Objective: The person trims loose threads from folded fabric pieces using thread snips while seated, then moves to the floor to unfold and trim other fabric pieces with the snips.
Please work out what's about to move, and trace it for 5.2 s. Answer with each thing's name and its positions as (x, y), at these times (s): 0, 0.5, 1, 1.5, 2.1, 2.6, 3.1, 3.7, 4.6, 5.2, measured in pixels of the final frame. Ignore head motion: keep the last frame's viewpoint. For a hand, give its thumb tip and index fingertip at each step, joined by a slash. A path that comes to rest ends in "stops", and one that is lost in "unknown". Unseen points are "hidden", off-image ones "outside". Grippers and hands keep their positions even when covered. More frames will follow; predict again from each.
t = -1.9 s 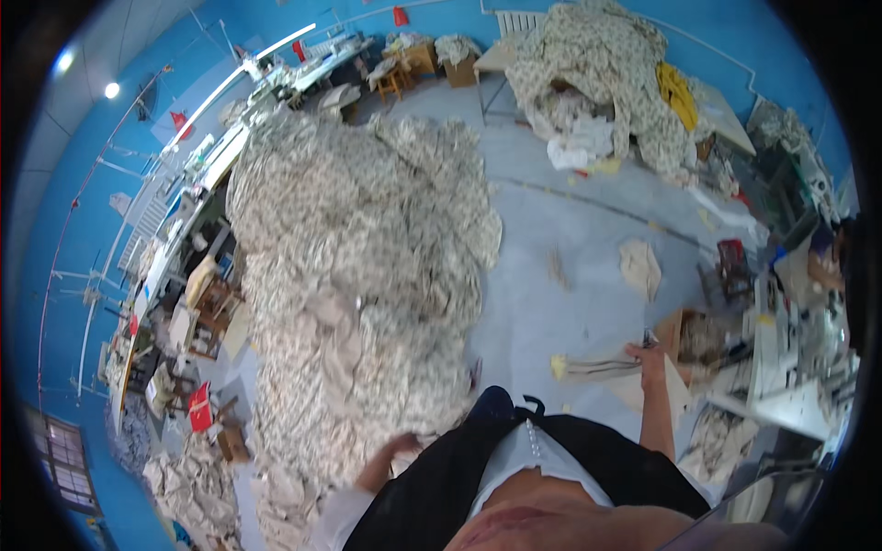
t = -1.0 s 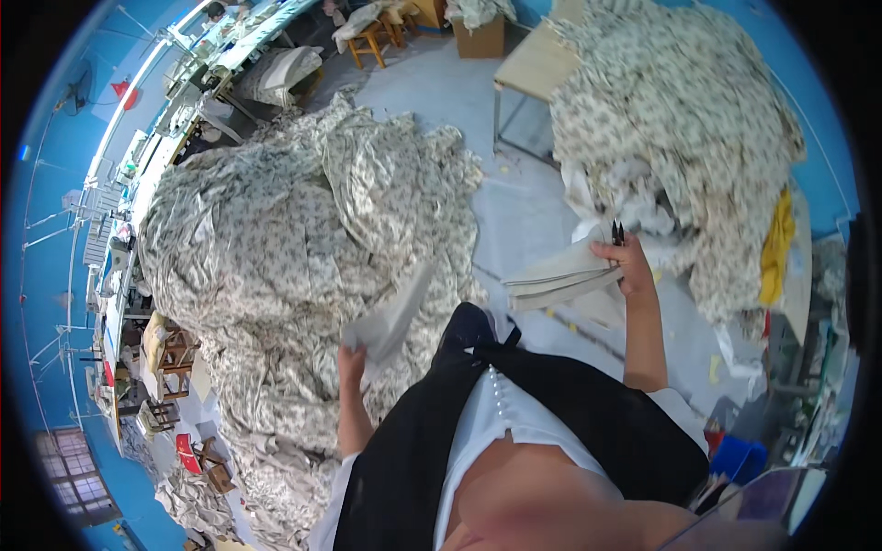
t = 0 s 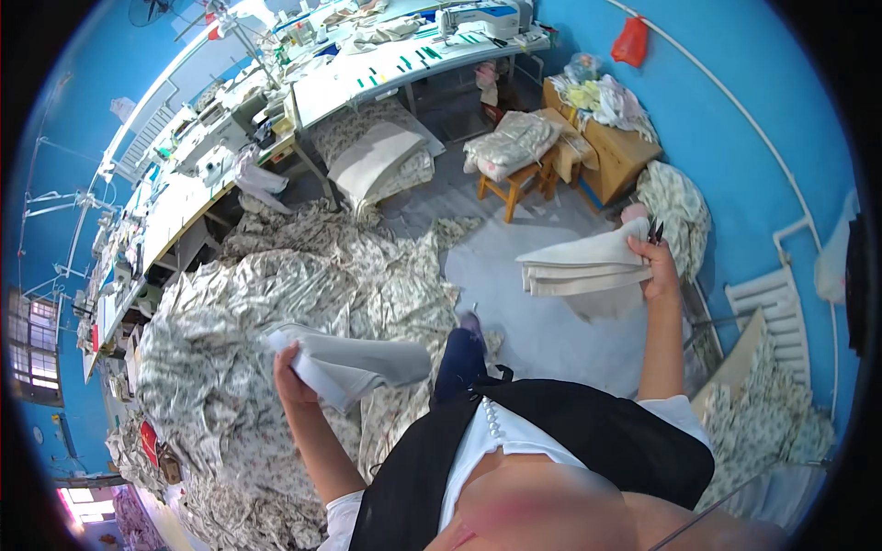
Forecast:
stack of folded cream fabric pieces: (586, 264) (524, 108) (481, 59) (491, 59) (481, 79) (406, 74) (406, 149) (464, 160) stops
single folded cream cloth: (351, 365) (316, 92) (348, 31) (399, 2) (419, 3) hidden hidden hidden hidden hidden
black thread snips: (655, 233) (570, 88) (517, 39) (527, 47) (465, 58) (416, 72) (418, 137) (460, 145) (469, 135) (463, 132)
left hand: (295, 345)/(299, 337) (286, 98)/(289, 97) (322, 42)/(323, 42) outside (405, 49)/(407, 50) (411, 84)/(394, 73) (426, 146)/(417, 147) (485, 141)/(473, 143) (477, 143)/(473, 145) (469, 143)/(469, 146)
right hand: (631, 244)/(634, 230) (553, 91)/(558, 87) (505, 46)/(509, 46) (512, 49)/(524, 52) (503, 68)/(511, 72) (406, 72)/(408, 76) (424, 139)/(423, 145) (471, 147)/(472, 150) (474, 136)/(468, 139) (467, 132)/(462, 130)

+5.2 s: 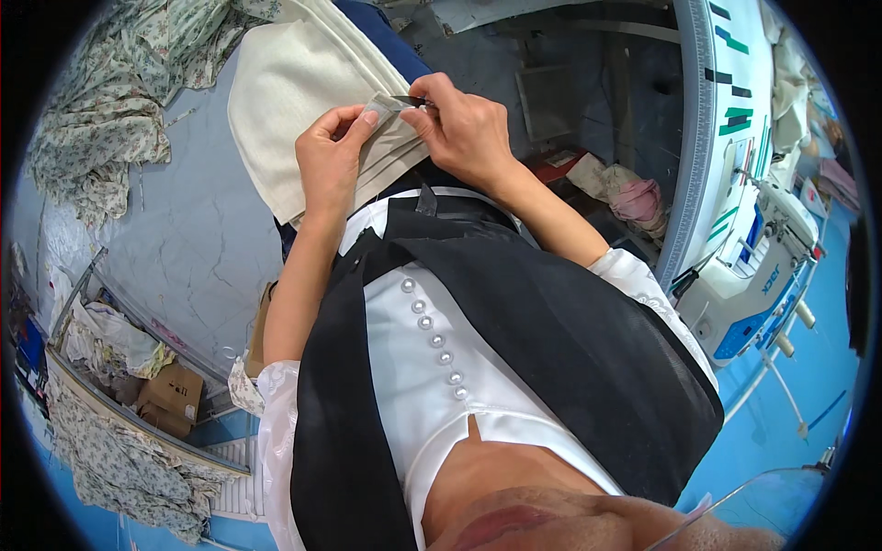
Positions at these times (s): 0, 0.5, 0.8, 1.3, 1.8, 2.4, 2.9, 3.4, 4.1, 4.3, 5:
black thread snips: (412, 101) (413, 94) (414, 90) (427, 102) (420, 96) hidden hidden hidden (455, 104) (441, 111) (425, 97)
left hand: (375, 115)/(375, 113) (378, 118)/(376, 114) (385, 124)/(386, 115) (384, 123)/(387, 116) (376, 113)/(376, 112) (370, 113)/(371, 113) (365, 117)/(358, 114) (367, 118)/(358, 115) (403, 148)/(392, 125) (401, 139)/(391, 125) (389, 120)/(385, 114)
right hand: (406, 116)/(423, 100) (405, 98)/(416, 90) (401, 109)/(403, 102) (419, 114)/(432, 97) (411, 105)/(426, 94) (408, 86)/(414, 81) (411, 90)/(416, 89) (396, 106)/(408, 105) (445, 117)/(438, 111) (436, 126)/(428, 111) (421, 106)/(438, 98)

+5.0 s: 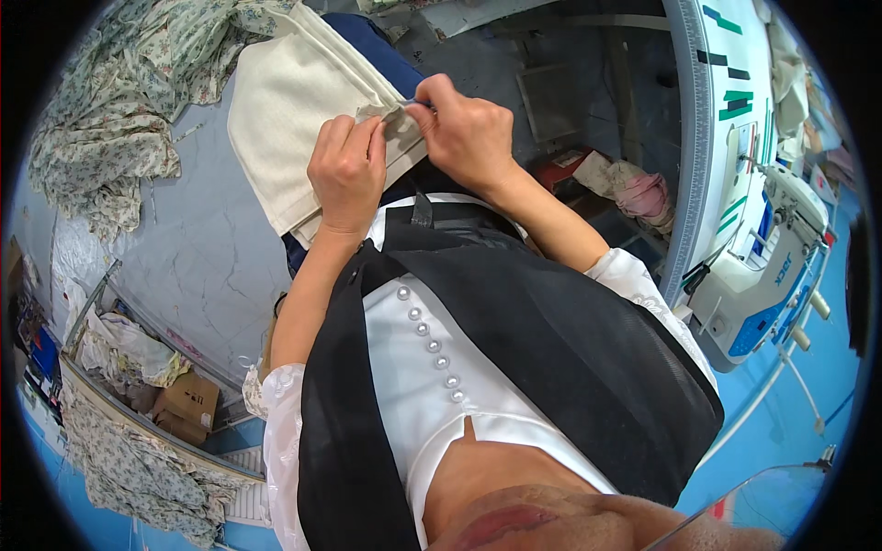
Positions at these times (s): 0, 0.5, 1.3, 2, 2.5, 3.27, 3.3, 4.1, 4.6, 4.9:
black thread snips: (416, 103) hidden hidden (451, 107) (394, 110) hidden hidden (407, 115) (394, 102) (384, 101)
left hand: (383, 128)/(378, 122) (358, 129)/(354, 123) (363, 151)/(375, 140) (395, 139)/(388, 125) (378, 127)/(376, 124) (370, 127)/(370, 130) (368, 126)/(369, 131) (372, 138)/(378, 124) (363, 122)/(367, 122) (356, 122)/(361, 116)
right hand: (413, 112)/(429, 104) (425, 135)/(431, 137) (382, 63)/(378, 65) (438, 113)/(437, 105) (392, 123)/(406, 107) (405, 92)/(413, 90) (413, 80)/(418, 83) (412, 116)/(420, 112) (390, 117)/(407, 99) (379, 114)/(399, 100)

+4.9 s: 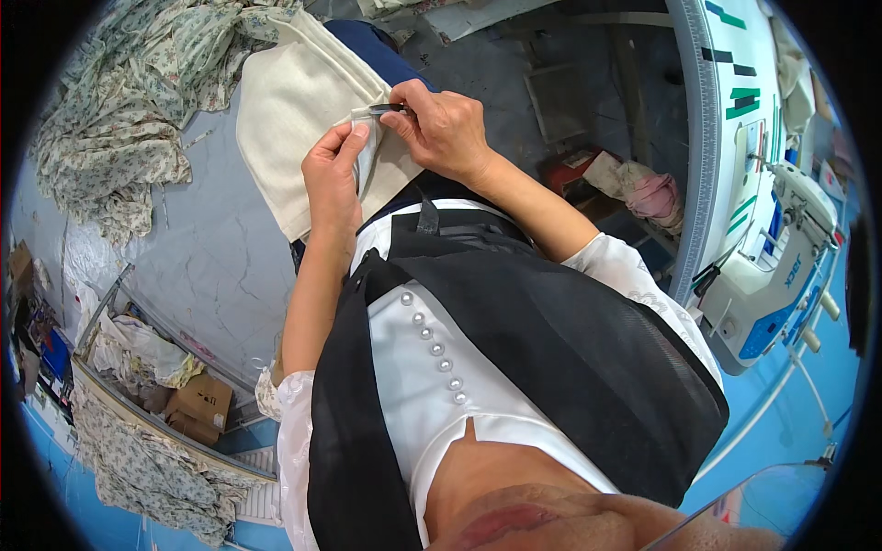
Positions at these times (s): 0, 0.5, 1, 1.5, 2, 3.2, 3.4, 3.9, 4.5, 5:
stack of folded cream fabric pieces: (311, 107) (312, 107) (313, 106) (315, 110) (315, 119) (324, 121) (320, 119) stops
black thread snips: (389, 107) (388, 106) (408, 117) (427, 128) (445, 140) (474, 103) (468, 116) (441, 133) (454, 117) (442, 120)
left hand: (361, 129)/(367, 123) (365, 130)/(369, 123) (378, 132)/(369, 125) (356, 146)/(366, 125) (415, 179)/(385, 146) (429, 176)/(418, 175) (428, 159)/(415, 150) (419, 154)/(416, 143) (412, 141)/(405, 146) (414, 142)/(409, 143)
right hand: (384, 121)/(403, 107) (389, 117)/(406, 105) (403, 115)/(417, 111) (435, 142)/(444, 150) (458, 131)/(438, 139) (477, 106)/(477, 116) (465, 126)/(472, 122) (433, 145)/(435, 126) (441, 129)/(450, 111) (435, 135)/(444, 115)

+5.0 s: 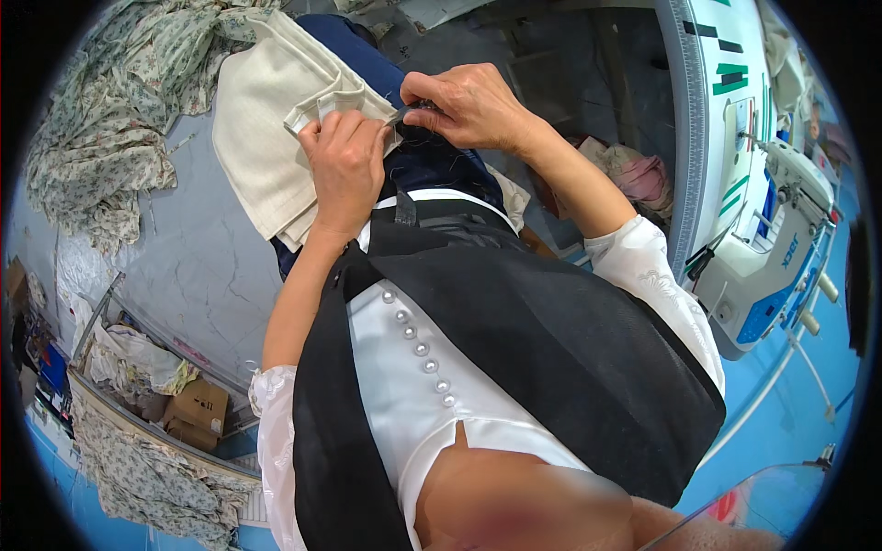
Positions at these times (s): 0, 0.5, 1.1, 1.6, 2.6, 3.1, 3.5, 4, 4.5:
black thread snips: (416, 107) (414, 103) (390, 108) (391, 105) (391, 98) (424, 115) (402, 110) (397, 116) (402, 99)
left hand: (389, 131)/(383, 132) (379, 127)/(375, 135) (373, 125)/(371, 131) (374, 125)/(370, 131) (331, 142)/(327, 126) (383, 157)/(371, 142) (374, 149)/(370, 140) (366, 142)/(366, 134) (363, 137)/(362, 128)
right hand: (410, 122)/(418, 102) (409, 117)/(423, 102) (385, 121)/(399, 107) (390, 113)/(400, 105) (380, 110)/(393, 111) (414, 129)/(417, 112) (385, 125)/(387, 119) (395, 129)/(408, 110) (402, 111)/(415, 99)

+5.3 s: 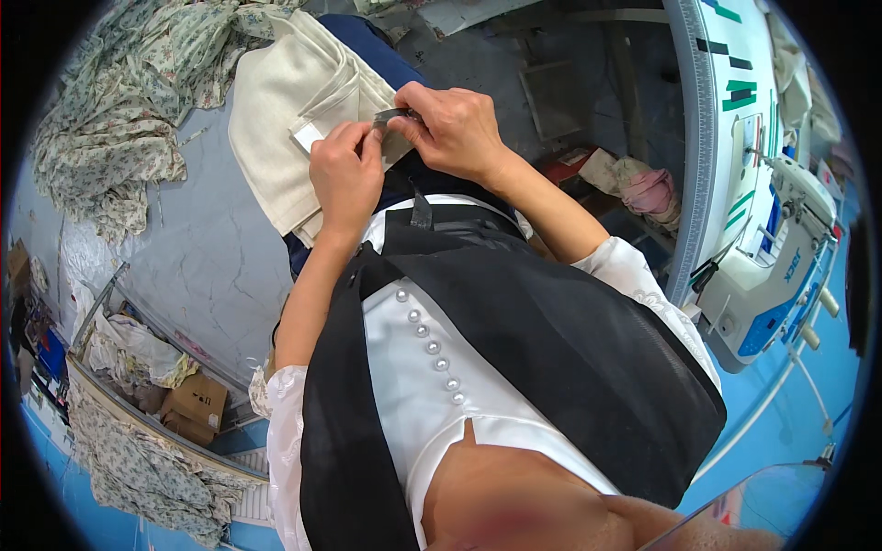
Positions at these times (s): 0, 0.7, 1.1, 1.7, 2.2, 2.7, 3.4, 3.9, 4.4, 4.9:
black thread snips: (395, 114) (384, 114) (397, 114) (414, 115) (443, 96) (407, 113) (395, 112) (386, 105) (402, 89) (387, 101)
left hand: (381, 132)/(377, 135) (376, 133)/(379, 136) (377, 132)/(377, 137) (378, 151)/(379, 136) (382, 137)/(378, 136) (384, 136)/(379, 135) (385, 136)/(380, 137) (376, 124)/(373, 121) (382, 129)/(374, 127) (384, 135)/(379, 129)
right hand: (394, 126)/(414, 113) (382, 127)/(397, 113) (416, 89)/(420, 93) (402, 135)/(395, 123) (424, 108)/(431, 96) (407, 126)/(420, 107) (384, 122)/(396, 106) (381, 119)/(397, 99) (385, 96)/(397, 79) (388, 101)/(397, 94)

